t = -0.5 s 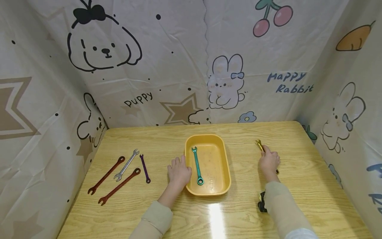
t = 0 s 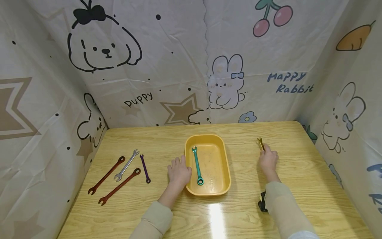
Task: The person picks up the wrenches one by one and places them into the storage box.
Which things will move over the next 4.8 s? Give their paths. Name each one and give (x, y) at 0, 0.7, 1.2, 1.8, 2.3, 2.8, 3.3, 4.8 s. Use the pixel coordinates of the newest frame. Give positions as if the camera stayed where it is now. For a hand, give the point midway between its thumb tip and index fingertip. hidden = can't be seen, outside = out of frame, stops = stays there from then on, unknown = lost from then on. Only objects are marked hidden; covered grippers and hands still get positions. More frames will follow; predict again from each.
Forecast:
gold wrench: (267, 155) (262, 151) (258, 146) (248, 142) (239, 142) (229, 144) (220, 148) (206, 161)
right hand: (261, 146) (257, 141) (253, 137) (244, 133) (235, 133) (224, 135) (216, 139) (202, 152)

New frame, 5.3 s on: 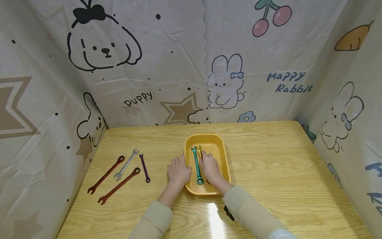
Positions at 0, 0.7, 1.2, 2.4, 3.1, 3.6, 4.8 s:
right hand: (200, 154) (200, 157) (200, 159) (200, 159) (204, 157) (214, 154) (223, 159)

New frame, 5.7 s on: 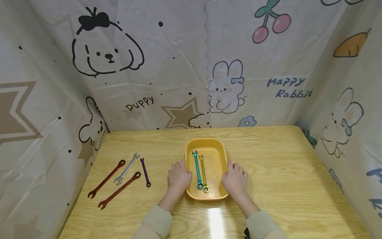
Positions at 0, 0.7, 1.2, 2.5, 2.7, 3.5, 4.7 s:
left hand: (187, 165) (186, 164) (181, 162) (141, 175) (138, 177) (133, 179) (133, 180)

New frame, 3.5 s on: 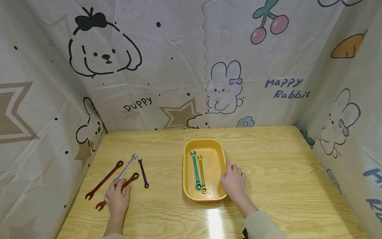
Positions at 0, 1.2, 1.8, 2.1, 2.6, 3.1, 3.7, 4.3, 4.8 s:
red wrench: (118, 191) (118, 191) (119, 192) (119, 192) (119, 192) (126, 190) (135, 184) (151, 177) (164, 173)
left hand: (131, 180) (131, 181) (131, 181) (131, 181) (131, 181) (137, 177) (146, 171) (161, 165) (173, 161)

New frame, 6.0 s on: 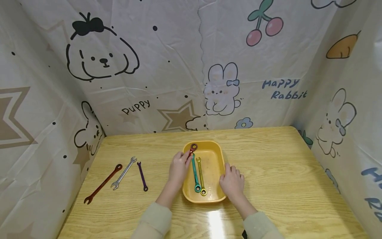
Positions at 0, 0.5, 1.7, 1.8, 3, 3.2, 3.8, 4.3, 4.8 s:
red wrench: (184, 165) (190, 164) (205, 172) (206, 173) (208, 180) stops
left hand: (191, 153) (197, 151) (211, 159) (211, 160) (212, 169) stops

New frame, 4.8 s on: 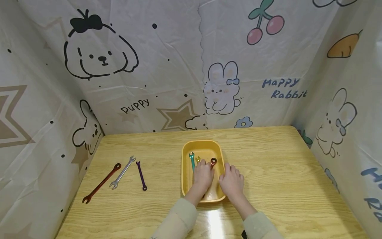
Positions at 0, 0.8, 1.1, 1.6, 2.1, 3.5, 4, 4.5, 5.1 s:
left hand: (211, 167) (202, 159) (194, 156) (181, 154) (166, 155) (142, 167) stops

